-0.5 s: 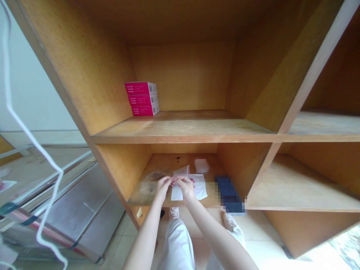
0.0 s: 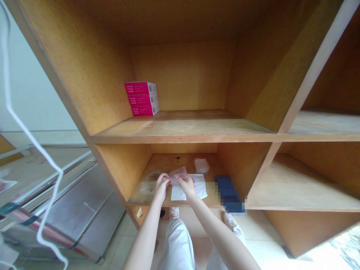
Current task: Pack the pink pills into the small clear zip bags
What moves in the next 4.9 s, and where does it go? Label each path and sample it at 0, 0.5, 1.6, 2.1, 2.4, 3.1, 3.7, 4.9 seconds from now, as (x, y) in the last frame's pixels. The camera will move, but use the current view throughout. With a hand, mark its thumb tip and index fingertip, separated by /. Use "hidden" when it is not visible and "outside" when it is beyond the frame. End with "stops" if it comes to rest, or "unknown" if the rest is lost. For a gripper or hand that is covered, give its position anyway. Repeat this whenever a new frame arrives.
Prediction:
small clear zip bag: (178, 175) (172, 178) stops
left hand: (170, 179)/(168, 178) (170, 178)/(170, 178) (171, 178)/(171, 178) (171, 179)/(171, 180) (169, 178)/(169, 181) (168, 177)/(168, 174) (168, 179)/(168, 174) (175, 184)/(173, 174)
right hand: (177, 178)/(178, 176) (175, 179)/(174, 184) (174, 178)/(172, 182) (174, 179)/(173, 183) (173, 176)/(173, 179) (177, 175)/(171, 177) (177, 176)/(174, 177) (174, 179)/(171, 181)

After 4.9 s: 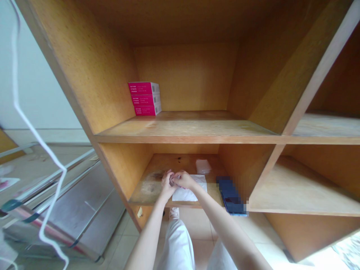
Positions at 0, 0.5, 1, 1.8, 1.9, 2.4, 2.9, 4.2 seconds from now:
right hand: (176, 179)/(172, 181) (196, 180)/(194, 181) (196, 182)/(192, 183) (193, 180)/(191, 181) (190, 177)/(189, 178) (175, 178)/(174, 182) (200, 180)/(196, 181) (177, 180)/(174, 182)

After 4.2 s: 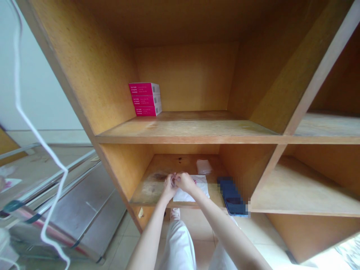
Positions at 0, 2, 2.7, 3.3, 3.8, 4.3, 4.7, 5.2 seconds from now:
right hand: (177, 180)/(175, 182) (178, 177)/(175, 176) (179, 177)/(175, 177) (199, 182)/(198, 183) (199, 182)/(198, 183) (198, 182)/(198, 183) (180, 176)/(178, 177) (176, 181)/(175, 185)

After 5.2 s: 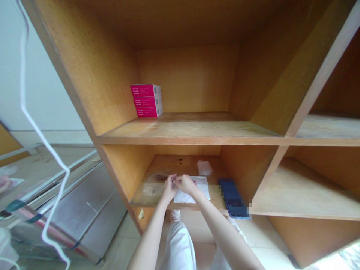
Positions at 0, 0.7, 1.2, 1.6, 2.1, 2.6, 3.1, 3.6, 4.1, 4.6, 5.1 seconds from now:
right hand: (177, 182)/(175, 186) (200, 184)/(197, 186) (199, 184)/(198, 186) (190, 179)/(189, 180) (177, 182)/(176, 185) (184, 184)/(182, 188) (201, 186)/(199, 187) (199, 186)/(198, 187) (199, 185)/(198, 187) (198, 181)/(197, 182) (178, 181)/(175, 184)

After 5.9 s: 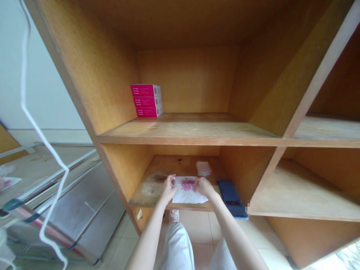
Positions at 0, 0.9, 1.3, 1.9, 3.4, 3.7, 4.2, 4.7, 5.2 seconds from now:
small clear zip bag: (173, 181) (173, 182) (173, 182) (173, 182) (172, 179) (175, 185) (177, 184) (179, 186) (180, 187)
left hand: (175, 186)/(175, 177) (175, 187)/(175, 177) (175, 187)/(175, 178) (178, 184)/(175, 179) (175, 182)/(173, 174) (176, 181)/(176, 174) (176, 178)/(174, 180) stops
right hand: (197, 184)/(195, 187) (199, 187)/(197, 189) (190, 178)/(189, 179) (177, 181)/(176, 181) (175, 181)/(173, 183) (180, 180)/(176, 183) (185, 178)/(182, 178) (185, 176)/(185, 179) (186, 178)/(187, 184)

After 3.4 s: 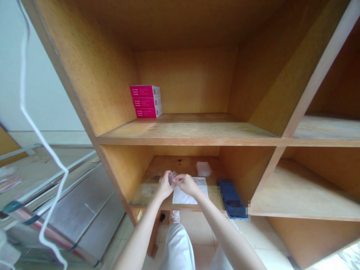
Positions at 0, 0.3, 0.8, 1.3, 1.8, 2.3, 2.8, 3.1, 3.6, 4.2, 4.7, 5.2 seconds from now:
small clear zip bag: (172, 180) (175, 185) (177, 185) (179, 186) (180, 188) (182, 189) (182, 188) (181, 187) (181, 188) (180, 180) (171, 171) (170, 174)
left hand: (175, 182)/(173, 174) (176, 182)/(175, 175) (176, 178)/(174, 181) (177, 177)/(176, 179) (177, 178)/(175, 182) (181, 181)/(181, 182) (183, 181)/(181, 185) (181, 182)/(179, 184) (176, 182)/(177, 183) (176, 184)/(173, 186) (173, 180)/(173, 173) (173, 179)/(173, 175)
right hand: (175, 181)/(173, 183) (180, 181)/(176, 183) (185, 178)/(182, 179) (185, 177)/(185, 180) (186, 179)/(187, 184) (185, 180)/(186, 183) (184, 180)/(184, 184) (183, 182)/(182, 186) (183, 182)/(182, 186) (192, 174)/(190, 169) (200, 180)/(198, 176) (200, 182)/(198, 178)

